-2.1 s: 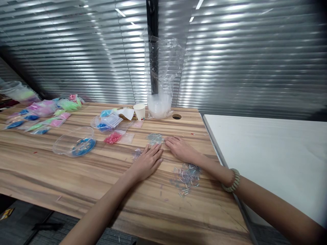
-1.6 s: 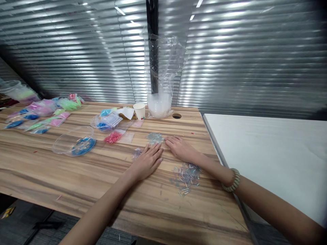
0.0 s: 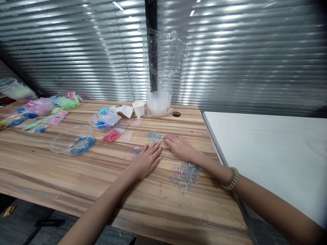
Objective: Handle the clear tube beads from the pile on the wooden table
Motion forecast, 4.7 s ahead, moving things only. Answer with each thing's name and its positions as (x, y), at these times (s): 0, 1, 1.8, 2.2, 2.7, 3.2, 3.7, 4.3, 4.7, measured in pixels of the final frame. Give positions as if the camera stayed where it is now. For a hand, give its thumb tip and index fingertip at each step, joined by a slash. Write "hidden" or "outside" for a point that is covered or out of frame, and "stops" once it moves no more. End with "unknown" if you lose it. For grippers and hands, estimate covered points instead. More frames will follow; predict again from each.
left hand: (162, 158)/(164, 149) (161, 158)/(163, 149) (161, 158)/(163, 149) (161, 159)/(164, 150) (161, 158)/(164, 150) (159, 155)/(168, 152) (153, 151)/(162, 149) (162, 157)/(163, 145) (161, 157)/(164, 145)
right hand: (169, 145)/(164, 143) (168, 144)/(164, 142) (168, 144)/(164, 142) (168, 145)/(164, 142) (168, 145)/(164, 142) (164, 146)/(158, 142) (162, 153)/(154, 147) (205, 134)/(196, 133) (209, 142)/(199, 141)

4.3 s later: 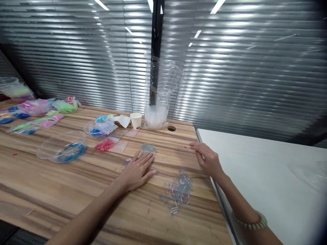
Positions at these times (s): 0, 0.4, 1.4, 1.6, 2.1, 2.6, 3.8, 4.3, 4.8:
left hand: (155, 172)/(157, 159) (154, 172)/(158, 160) (150, 169)/(155, 166) (151, 168)/(156, 167) (153, 173)/(159, 168) (144, 161)/(150, 158) (147, 164)/(152, 160) (146, 166)/(150, 158) (149, 167)/(152, 157)
right hand: (198, 151)/(190, 150) (201, 159)/(192, 158) (198, 160)/(191, 160) (199, 159)/(192, 159) (201, 157)/(194, 158) (203, 157)/(195, 156) (205, 159)/(198, 158) stops

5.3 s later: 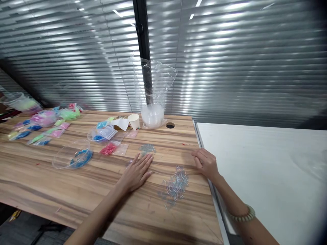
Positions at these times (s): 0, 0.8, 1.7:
left hand: (152, 174)/(155, 159) (153, 162)/(154, 149) (154, 172)/(152, 160)

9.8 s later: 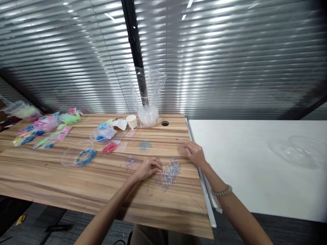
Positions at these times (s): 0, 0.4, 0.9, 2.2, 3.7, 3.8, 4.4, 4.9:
clear bluish tube bead: (161, 170) (161, 169) (150, 149) (153, 154) (144, 143) hidden hidden hidden
clear tube bead: hidden hidden hidden hidden (160, 151) (173, 152) (178, 156) (171, 153)
left hand: (160, 170)/(162, 171) (161, 169)/(161, 170) (151, 149)/(152, 150) (153, 154)/(154, 156) (143, 143)/(145, 143) (150, 146)/(151, 146) (169, 162)/(174, 155) (167, 161)/(173, 153)
right hand: (187, 147)/(183, 150) (188, 147)/(184, 149) (188, 146)/(184, 149) (178, 153)/(173, 153) (159, 153)/(160, 153) (172, 153)/(171, 153) (177, 156)/(178, 158) (171, 154)/(169, 154)

